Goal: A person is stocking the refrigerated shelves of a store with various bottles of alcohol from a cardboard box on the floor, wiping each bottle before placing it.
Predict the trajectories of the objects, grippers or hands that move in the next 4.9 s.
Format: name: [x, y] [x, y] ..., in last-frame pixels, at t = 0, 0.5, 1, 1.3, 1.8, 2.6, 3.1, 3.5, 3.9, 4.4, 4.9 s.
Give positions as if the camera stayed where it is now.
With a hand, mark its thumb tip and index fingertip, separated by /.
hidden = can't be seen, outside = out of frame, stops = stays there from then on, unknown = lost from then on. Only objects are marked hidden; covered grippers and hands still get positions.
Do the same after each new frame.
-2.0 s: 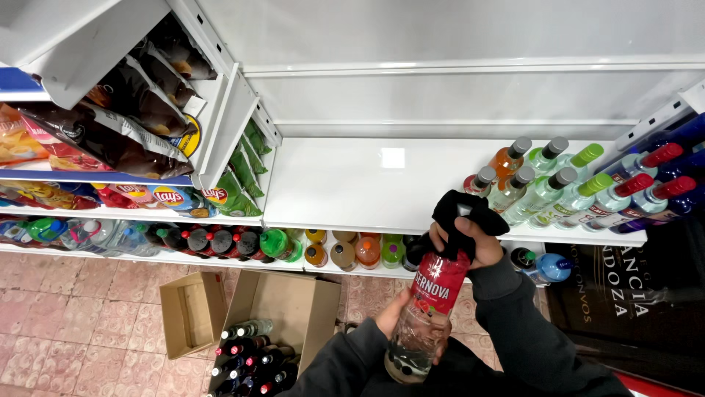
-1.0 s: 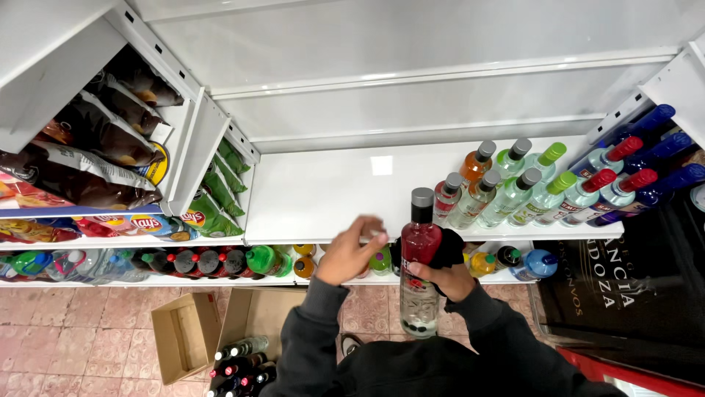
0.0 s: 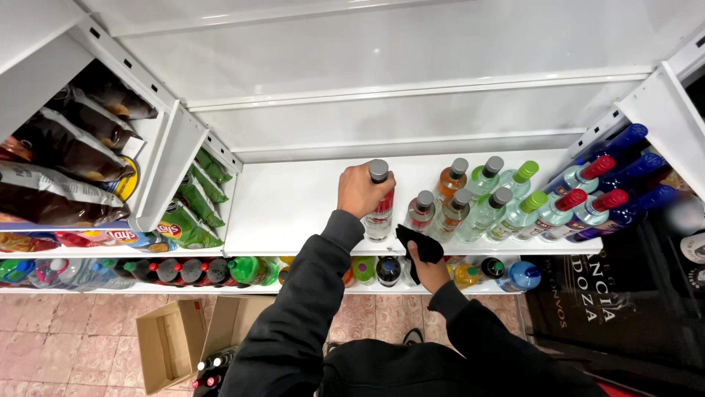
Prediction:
red-label Sernova vodka bottle: [379, 206] [398, 191] [411, 186] [420, 184] stops
black cloth: [420, 245] [463, 261] [476, 268] [478, 265] [471, 265] [468, 266] [404, 267] [345, 296] [270, 341] [240, 340] [257, 338]
left hand: [392, 177]/[379, 184] [411, 172]/[400, 174] [426, 173]/[414, 175] [440, 176]/[423, 175] [436, 183]/[426, 176] [417, 191]/[403, 171] [367, 297]/[371, 288] [336, 346]/[341, 340] [290, 384]/[296, 379] [246, 387]/[240, 395] [230, 359]/[224, 360]
right hand: [409, 233]/[406, 240] [460, 249]/[462, 277] [474, 255]/[472, 283] [477, 251]/[475, 285] [465, 254]/[464, 274] [464, 255]/[467, 294] [393, 263]/[410, 277] [326, 302]/[350, 295] [247, 348]/[278, 333] [222, 336]/[246, 332] [249, 334]/[258, 334]

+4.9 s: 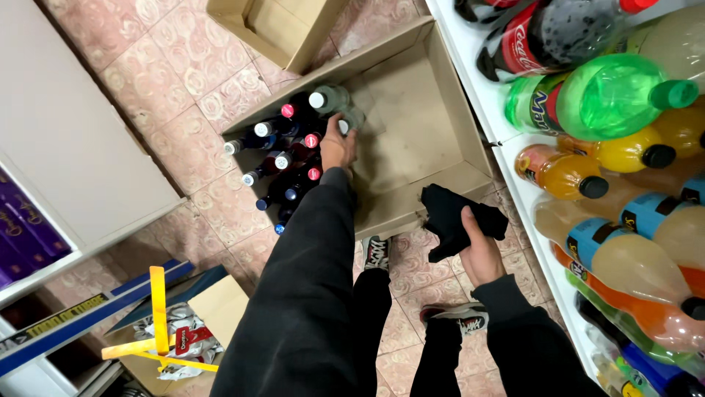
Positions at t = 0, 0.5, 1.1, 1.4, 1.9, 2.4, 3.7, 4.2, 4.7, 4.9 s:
black cloth: [457, 219] [459, 227] [520, 362] outside outside hidden outside hidden hidden hidden
black-label Sernova vodka bottle: [350, 121] [349, 136] outside hidden hidden hidden hidden hidden hidden hidden
left hand: [354, 130]/[342, 114] [358, 131]/[353, 128] outside unknown
right hand: [464, 208]/[454, 201] [464, 216]/[454, 208] [557, 356]/[504, 313] outside unknown

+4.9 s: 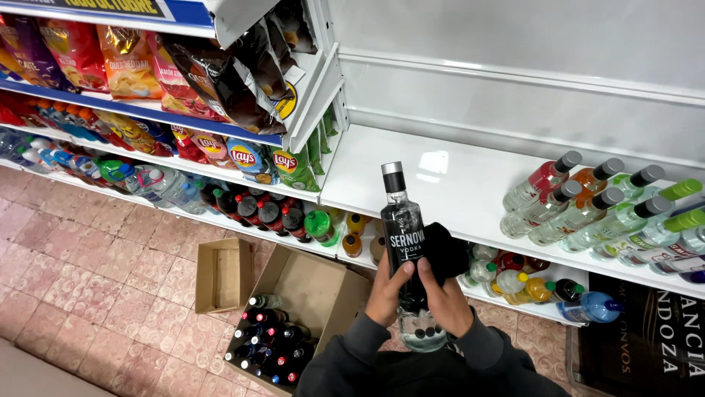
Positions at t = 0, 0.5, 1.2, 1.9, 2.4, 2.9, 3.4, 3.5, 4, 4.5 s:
black cloth: [445, 250] [449, 235] [436, 230] [509, 255] [511, 313] [502, 281] [487, 255] [488, 250] [523, 253] [577, 250]
black-label Sernova vodka bottle: [410, 260] [420, 270] [428, 277] [473, 273] [551, 249] [567, 219] [527, 183] [528, 180] [537, 181] [522, 194]
left hand: [412, 265]/[412, 236] [415, 275]/[421, 256] [443, 285]/[440, 276] [480, 286]/[479, 270] [553, 276]/[540, 226] [579, 210]/[540, 183] [545, 152]/[537, 154] [544, 159]/[537, 159] [541, 183]/[535, 170] [527, 193]/[522, 183]
right hand: [421, 268]/[419, 241] [425, 250]/[422, 271] [424, 227]/[432, 204] [537, 244]/[505, 233] [532, 289]/[495, 266] [507, 264]/[493, 257] [491, 232]/[481, 226] [495, 225]/[482, 225] [533, 233]/[520, 239] [583, 220]/[572, 235]

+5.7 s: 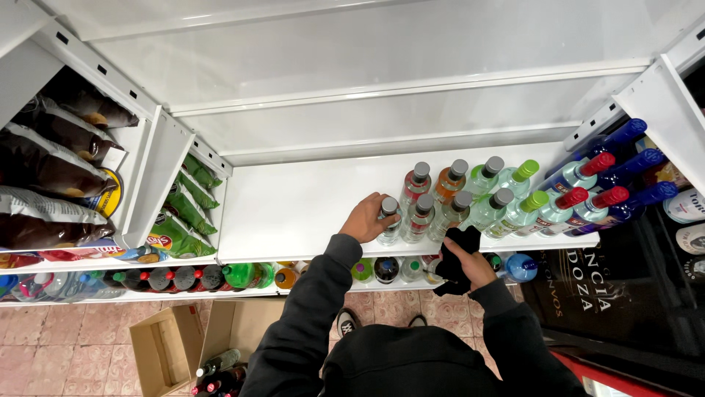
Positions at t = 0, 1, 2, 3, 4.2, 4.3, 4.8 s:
black cloth: [456, 260] [445, 282] [390, 290] [378, 289] [312, 333] [299, 346] [262, 370]
left hand: [399, 217]/[393, 205] [400, 226]/[389, 198] [376, 292]/[374, 283] [348, 301]/[333, 276] [322, 391]/[321, 377] outside/[307, 392] outside
right hand: [435, 232]/[450, 246] [424, 278]/[435, 266] [396, 274]/[375, 275] [399, 280]/[383, 264] [316, 332]/[306, 322] [303, 346]/[295, 332] [260, 370]/[263, 362]

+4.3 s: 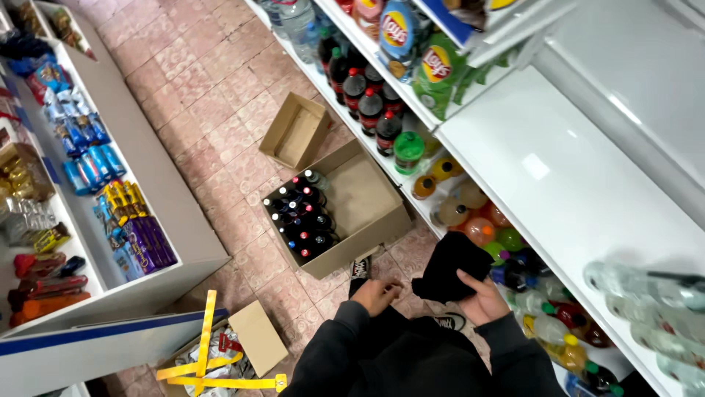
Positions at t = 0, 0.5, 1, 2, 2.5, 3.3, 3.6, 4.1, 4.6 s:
black cloth: [452, 267] [371, 231] [358, 226] [376, 231] [454, 279] [503, 330] [590, 315] [615, 335] [586, 328]
black-label Sernova vodka bottle: [315, 178] [315, 178] [314, 181] [335, 183] [425, 284] [590, 329] [586, 290] [588, 267] [584, 268]
left hand: [401, 293]/[404, 290] [315, 225]/[314, 230] [313, 186]/[306, 178] [335, 185]/[331, 177] [439, 292]/[441, 276] [681, 349]/[668, 344] [659, 264]/[654, 270] [663, 234]/[651, 246] [655, 234]/[633, 244]
right hand: [459, 272]/[456, 253] [373, 231]/[375, 226] [358, 227]/[360, 223] [381, 230]/[381, 225] [450, 285]/[443, 273] [560, 322]/[540, 311] [592, 334]/[575, 321] [597, 335]/[661, 345] [528, 352]/[559, 323]

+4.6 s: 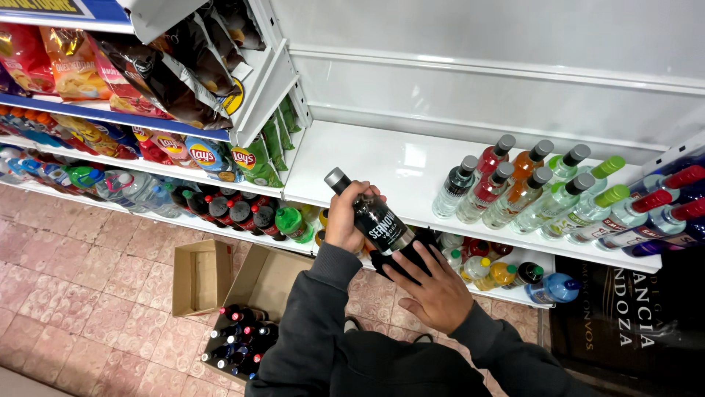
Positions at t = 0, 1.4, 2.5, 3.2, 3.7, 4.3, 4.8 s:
black cloth: [405, 255] [400, 309] [456, 237] [478, 209] [453, 230] [448, 236] [437, 249]
black-label Sernova vodka bottle: [377, 223] [416, 282] [431, 269] [437, 255] [423, 214] [400, 196] [401, 199]
left hand: [368, 181]/[365, 193] [420, 231]/[419, 241] [400, 230]/[417, 224] [435, 272]/[420, 253] [433, 256]/[421, 216] [422, 258]/[393, 185] [415, 257]/[405, 205]
right hand: [396, 298]/[386, 264] [460, 247]/[394, 260] [432, 234]/[428, 226] [483, 192]/[473, 184] [446, 246]/[449, 229] [469, 250]/[459, 231] [465, 261]/[445, 260]

